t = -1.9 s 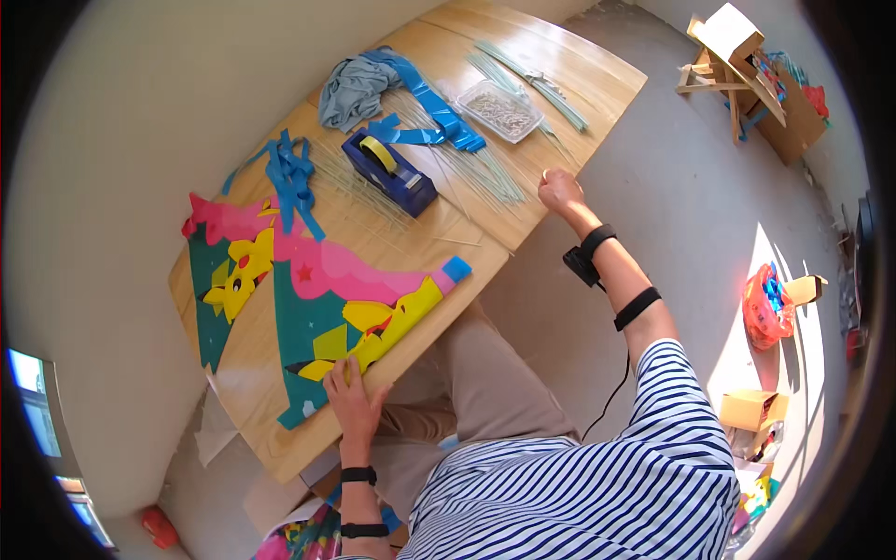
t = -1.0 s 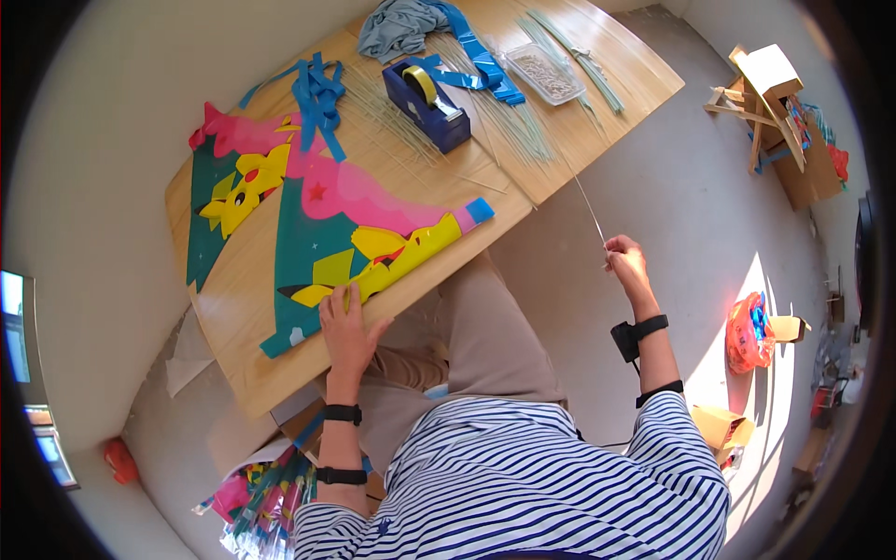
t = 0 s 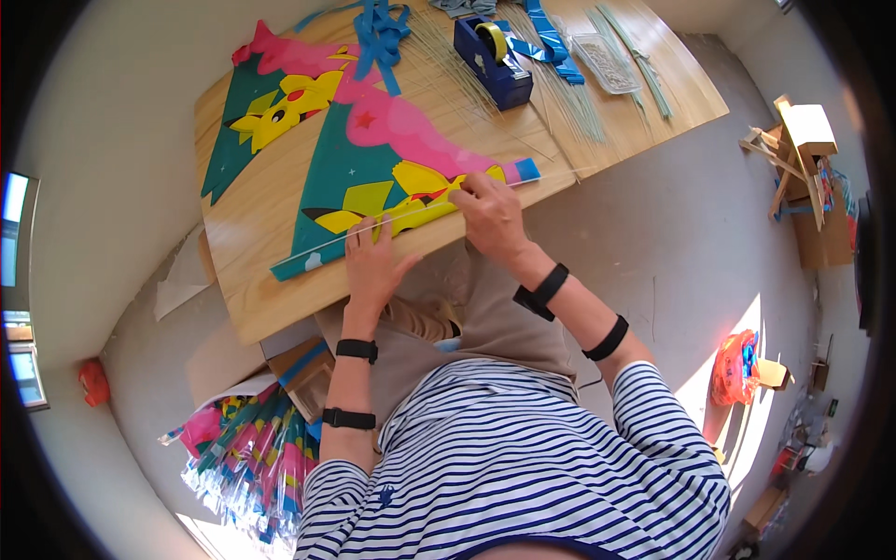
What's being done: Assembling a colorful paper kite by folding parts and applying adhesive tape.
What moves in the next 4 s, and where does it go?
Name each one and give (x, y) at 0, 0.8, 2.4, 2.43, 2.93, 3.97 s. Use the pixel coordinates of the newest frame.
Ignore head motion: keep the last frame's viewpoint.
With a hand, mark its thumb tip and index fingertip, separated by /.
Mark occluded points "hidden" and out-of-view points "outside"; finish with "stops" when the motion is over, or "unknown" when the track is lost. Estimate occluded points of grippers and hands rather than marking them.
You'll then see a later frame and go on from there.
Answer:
thin kite stick: (427, 206) (409, 202) (406, 216) stops
right hand: (466, 204)/(456, 198) (429, 208)/(428, 204) (445, 205)/(434, 198) (444, 205)/(434, 198) (444, 204)/(432, 197) (433, 206)/(425, 200)

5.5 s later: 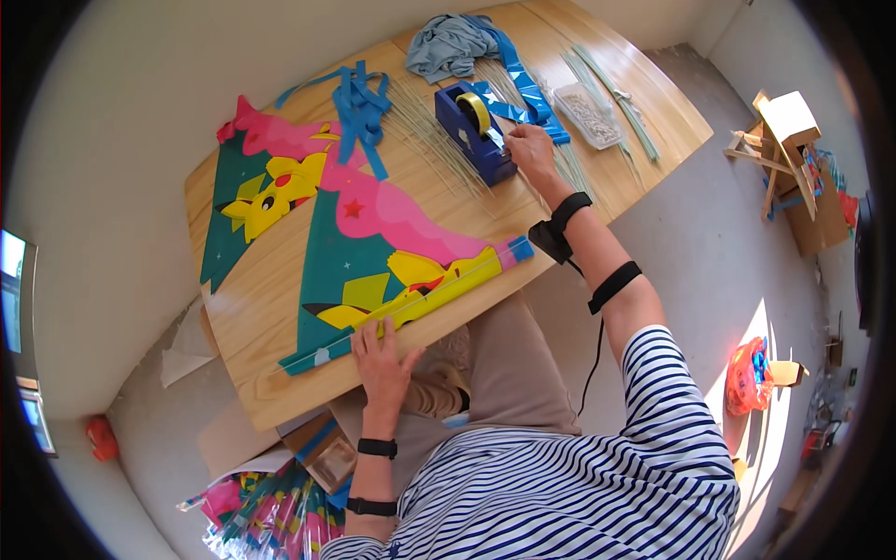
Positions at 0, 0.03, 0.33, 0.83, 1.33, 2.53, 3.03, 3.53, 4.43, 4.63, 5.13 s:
piece of clear tape: hidden hidden (503, 148) (508, 157) (508, 165) (518, 185) (410, 289) (415, 295) (415, 301) (415, 302) (407, 302)
right hand: (502, 137)/(505, 139) (503, 138)/(505, 139) (506, 136)/(507, 145) (514, 156)/(511, 162) (518, 161)/(515, 167) (515, 181)/(513, 182) (406, 285)/(410, 287) (413, 296)/(418, 295) (413, 296)/(418, 300) (414, 292)/(418, 296) (408, 299)/(408, 296)

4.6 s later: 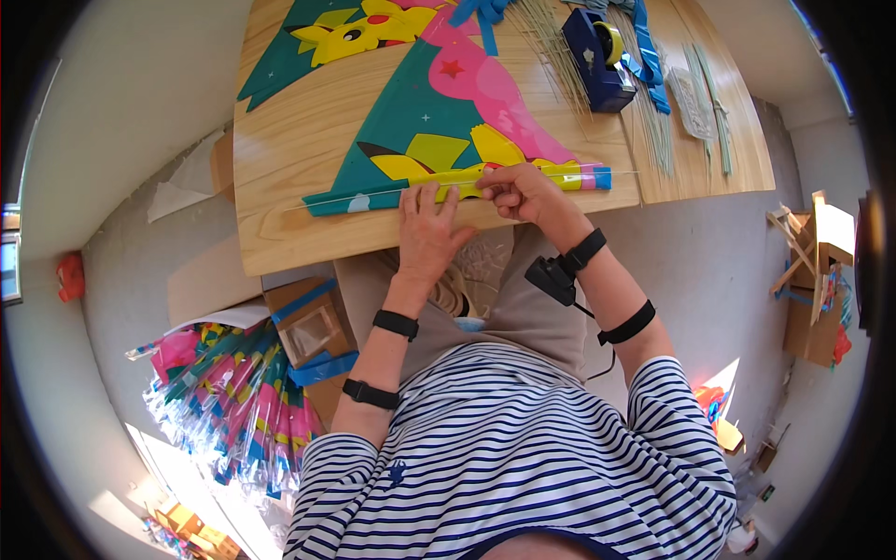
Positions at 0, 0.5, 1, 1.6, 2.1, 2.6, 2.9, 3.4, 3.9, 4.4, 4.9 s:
left hand: (469, 233)/(455, 190) (468, 230)/(454, 189) (468, 229)/(458, 188) (450, 216)/(448, 185) (449, 217)/(448, 192) (372, 131)/(357, 121) (375, 131)/(361, 126) (372, 126)/(363, 120) (368, 137)/(354, 136) stops
right hand: (483, 173)/(485, 179) (475, 177)/(475, 174) (471, 203)/(466, 190) (470, 206)/(463, 183) (465, 213)/(464, 186) (463, 216)/(462, 190) (462, 218)/(462, 191) (462, 219)/(462, 192) (463, 220)/(463, 192) (457, 228)/(457, 199) (459, 228)/(458, 197)

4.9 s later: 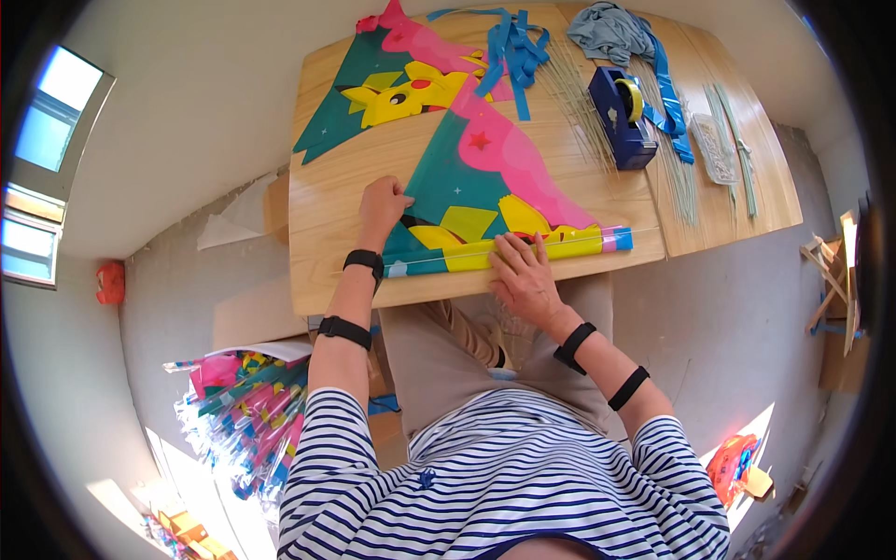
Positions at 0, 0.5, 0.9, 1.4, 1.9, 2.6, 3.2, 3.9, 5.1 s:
teal and pink cartoon kite: (482, 209) (485, 208) (481, 205) (503, 217) stops
left hand: (410, 203)/(396, 200) (405, 209)/(397, 202) (400, 207)/(392, 204) (422, 241)/(423, 240) (419, 242)/(423, 241) (419, 244)/(424, 242) (368, 245)/(367, 244) (385, 243)/(382, 237) (493, 291)/(486, 235)

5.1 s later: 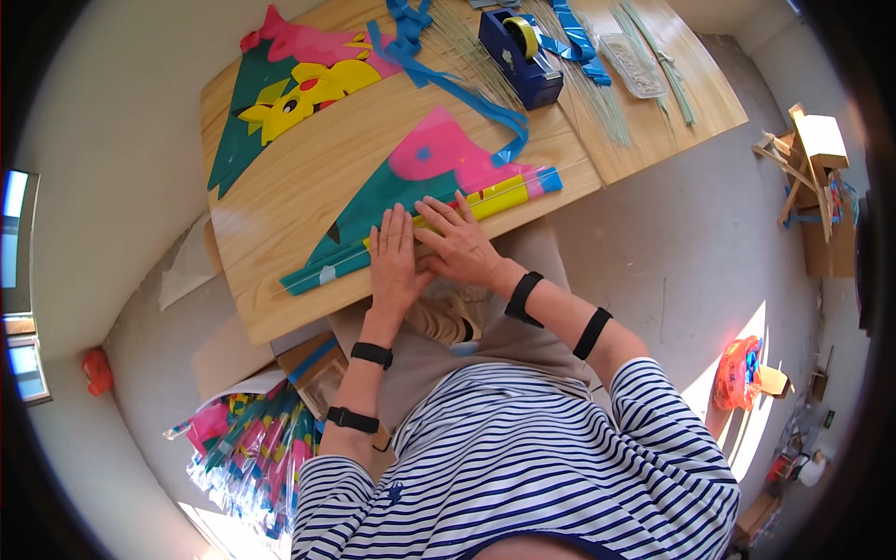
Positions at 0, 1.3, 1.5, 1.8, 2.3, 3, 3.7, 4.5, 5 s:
blue ribbon kite tail: (476, 102) (482, 97) (409, 148) (403, 185) (405, 186) (400, 193) (400, 194) (399, 195) (353, 219)
left hand: (432, 267)/(408, 214) (434, 271)/(410, 213) (433, 267)/(412, 216) (436, 267)/(412, 213) (435, 270)/(409, 211) (435, 269)/(409, 212) (418, 252)/(396, 215) (360, 223)/(348, 222) (288, 253)/(281, 257)
right hand: (426, 260)/(416, 230) (508, 94)/(506, 96) (388, 204)/(387, 185) (435, 204)/(428, 178) (484, 176)/(489, 148) (443, 221)/(450, 177) unknown

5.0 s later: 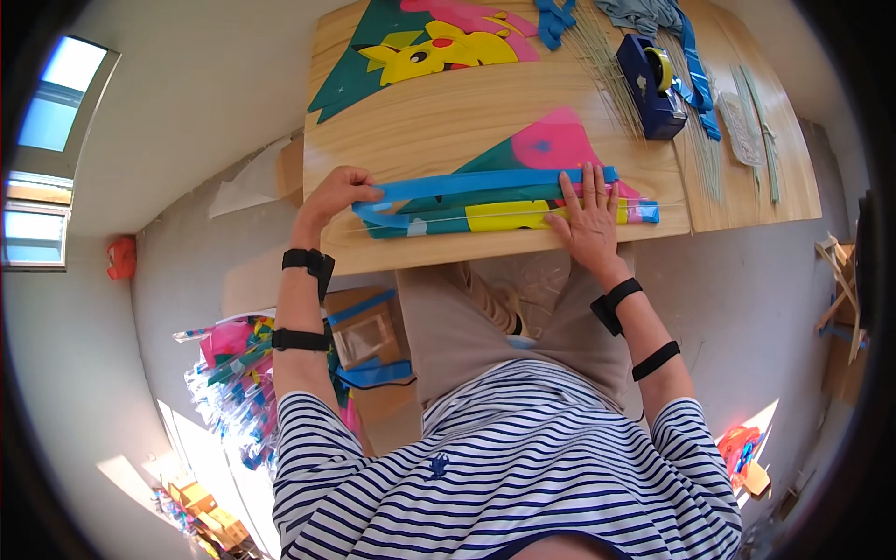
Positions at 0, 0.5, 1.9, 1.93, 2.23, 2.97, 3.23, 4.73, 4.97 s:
blue ribbon kite tail: (455, 183) (458, 187) (477, 184) (478, 184) (479, 184) (484, 186) (480, 186) (462, 189) hidden
left hand: (380, 195)/(371, 197) (357, 202)/(348, 206) (437, 197)/(431, 184) (436, 197)/(429, 185) (434, 195)/(426, 188) (429, 201)/(422, 196) (420, 200)/(412, 195) (338, 226)/(336, 221) (353, 197)/(349, 189)

